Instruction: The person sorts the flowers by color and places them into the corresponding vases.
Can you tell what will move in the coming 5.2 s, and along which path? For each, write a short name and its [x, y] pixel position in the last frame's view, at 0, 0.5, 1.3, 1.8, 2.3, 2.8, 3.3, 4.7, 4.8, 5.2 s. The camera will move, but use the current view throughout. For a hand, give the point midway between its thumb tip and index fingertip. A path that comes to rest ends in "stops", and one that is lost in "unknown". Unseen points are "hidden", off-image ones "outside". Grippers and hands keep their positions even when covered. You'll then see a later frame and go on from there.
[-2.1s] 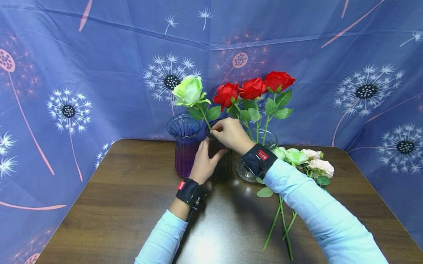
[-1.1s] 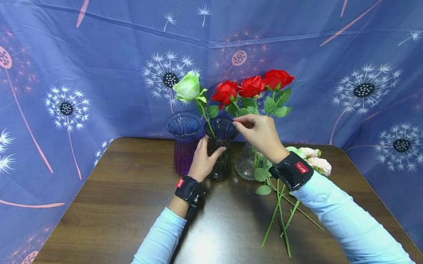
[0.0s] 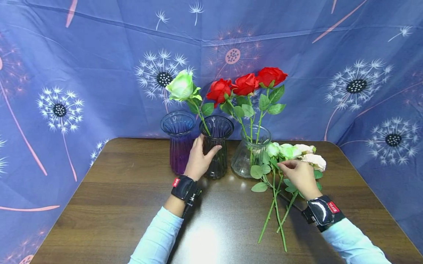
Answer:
light green rose: [274, 177] [274, 178] [274, 176] [280, 173] [291, 155] [289, 135] [259, 105] [203, 64] [203, 69] [206, 87]
right hand: [284, 165] [281, 177] [279, 178] [286, 173] [297, 157] [295, 140] [268, 110] [208, 72] [208, 76] [213, 95]

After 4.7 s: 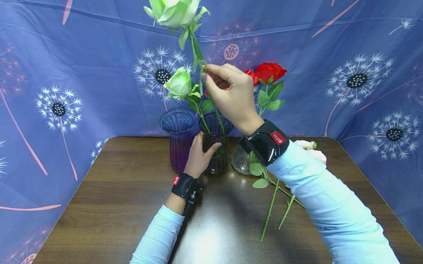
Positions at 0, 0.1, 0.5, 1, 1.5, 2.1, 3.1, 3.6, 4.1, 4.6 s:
light green rose: [200, 62] [200, 68] [204, 86] [204, 98] [204, 104] [204, 109] stops
right hand: [206, 70] [206, 74] [211, 93] [212, 106] [212, 111] [211, 119] [211, 121] [218, 118] [245, 115] [280, 130]

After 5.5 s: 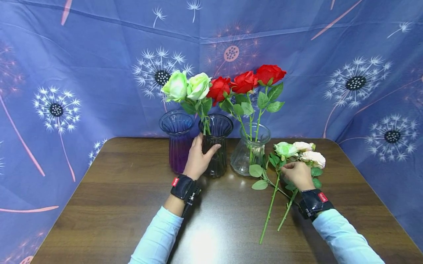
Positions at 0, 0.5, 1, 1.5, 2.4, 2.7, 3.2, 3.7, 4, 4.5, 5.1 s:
light green rose: [279, 175] [278, 175] [280, 172] [293, 151] [276, 75] [256, 50] [240, 43] [229, 57] [220, 73] [216, 91] [217, 105]
right hand: [288, 169] [284, 174] [286, 167] [300, 144] [279, 69] [259, 42] [241, 34] [230, 57] [224, 73] [221, 95] [221, 112]

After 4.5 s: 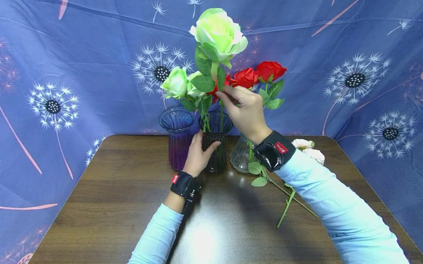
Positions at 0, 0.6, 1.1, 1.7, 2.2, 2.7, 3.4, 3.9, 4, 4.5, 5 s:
light green rose: [217, 87] [217, 102] [215, 107] [221, 102] stops
left hand: [215, 133] [215, 134] [216, 134] [216, 133] [216, 134] [216, 134] [206, 137] [186, 142] [184, 143] [178, 139] [179, 139]
right hand: [222, 92] [221, 109] [218, 114] [239, 111] [285, 138] [277, 178] [273, 182] [274, 181] [275, 182] [275, 184] [278, 177]

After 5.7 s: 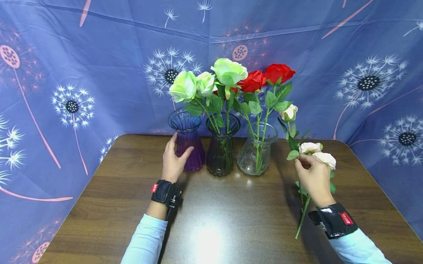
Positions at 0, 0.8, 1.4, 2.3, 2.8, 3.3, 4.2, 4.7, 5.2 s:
single pale pink rose: [297, 153] [251, 123] [204, 94] [160, 75] [167, 91] [169, 105] [165, 116] stops

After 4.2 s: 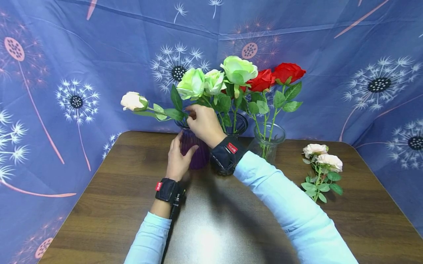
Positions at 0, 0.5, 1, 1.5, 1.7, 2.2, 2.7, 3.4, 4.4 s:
pale pink two-bloom flower stem: [319, 175] [319, 175] [319, 175] [319, 175] [319, 175] [319, 175] [328, 177] [328, 174] [333, 175]
right hand: [191, 113] [210, 115] [255, 116] [304, 136] [318, 154] [331, 191] [320, 202] [325, 200] [331, 198]

